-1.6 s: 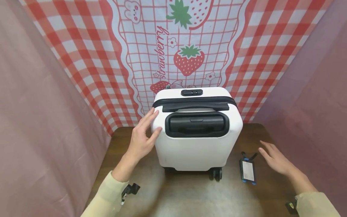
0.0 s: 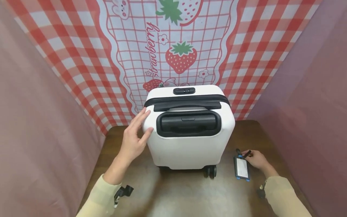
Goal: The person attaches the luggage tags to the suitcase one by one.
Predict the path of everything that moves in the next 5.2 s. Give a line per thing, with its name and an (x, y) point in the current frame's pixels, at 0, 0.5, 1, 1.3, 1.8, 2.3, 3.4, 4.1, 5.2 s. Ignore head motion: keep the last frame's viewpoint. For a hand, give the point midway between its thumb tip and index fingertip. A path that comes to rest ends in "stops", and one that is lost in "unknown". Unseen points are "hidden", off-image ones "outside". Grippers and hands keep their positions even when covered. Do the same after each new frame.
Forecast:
blue luggage tag with black strap: (242, 168) (242, 168) (243, 168) (243, 169) (241, 167) (243, 154) (253, 126) (254, 121) (248, 120)
right hand: (247, 155) (247, 157) (248, 156) (247, 155) (242, 156) (247, 146) (260, 120) (264, 116) (256, 116)

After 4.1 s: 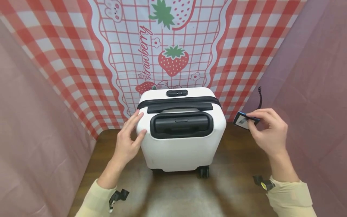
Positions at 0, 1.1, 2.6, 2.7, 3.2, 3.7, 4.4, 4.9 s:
blue luggage tag with black strap: (243, 121) (238, 119) (231, 129) (227, 130) (212, 133) (209, 135) (202, 147) (199, 154)
left hand: (149, 122) (149, 122) (153, 120) (157, 119) (196, 126) (207, 130) (207, 128) (203, 132)
right hand: (252, 116) (245, 116) (239, 120) (235, 121) (219, 125) (215, 126) (216, 130) (215, 134)

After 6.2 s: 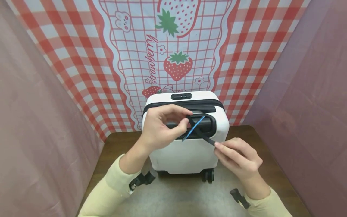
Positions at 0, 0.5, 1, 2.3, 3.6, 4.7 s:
blue luggage tag with black strap: (193, 128) (192, 130) (194, 128) (206, 146) (215, 139) (201, 131)
left hand: (192, 118) (193, 115) (191, 114) (179, 104) (166, 110) (167, 107)
right hand: (217, 148) (218, 147) (215, 144) (216, 142) (225, 124) (203, 115)

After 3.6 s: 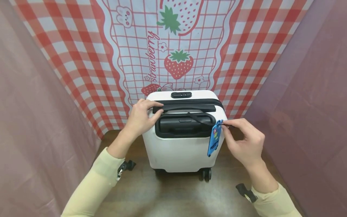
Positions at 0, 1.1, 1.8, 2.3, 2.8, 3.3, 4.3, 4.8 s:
blue luggage tag with black strap: (215, 139) (200, 130) (191, 127) (188, 124) (186, 123) (188, 124) (192, 124) (191, 122)
left hand: (166, 108) (167, 105) (177, 99) (181, 95) (187, 95) (188, 98) stops
right hand: (225, 123) (203, 114) (192, 110) (189, 102) (192, 99) (193, 98) (191, 100) (189, 100)

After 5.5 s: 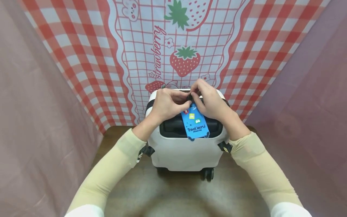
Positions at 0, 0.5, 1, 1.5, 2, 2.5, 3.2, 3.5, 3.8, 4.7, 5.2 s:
right hand: (194, 94) (195, 96) (197, 95) (196, 97) (198, 95) (195, 98) (199, 92) (197, 93) (197, 98) (196, 101) (196, 101)

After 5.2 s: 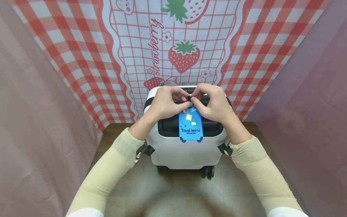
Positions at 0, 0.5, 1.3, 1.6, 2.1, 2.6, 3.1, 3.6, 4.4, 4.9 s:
right hand: (195, 99) (195, 99) (195, 100) (194, 94) (194, 96) (195, 95) (196, 92) (199, 90) stops

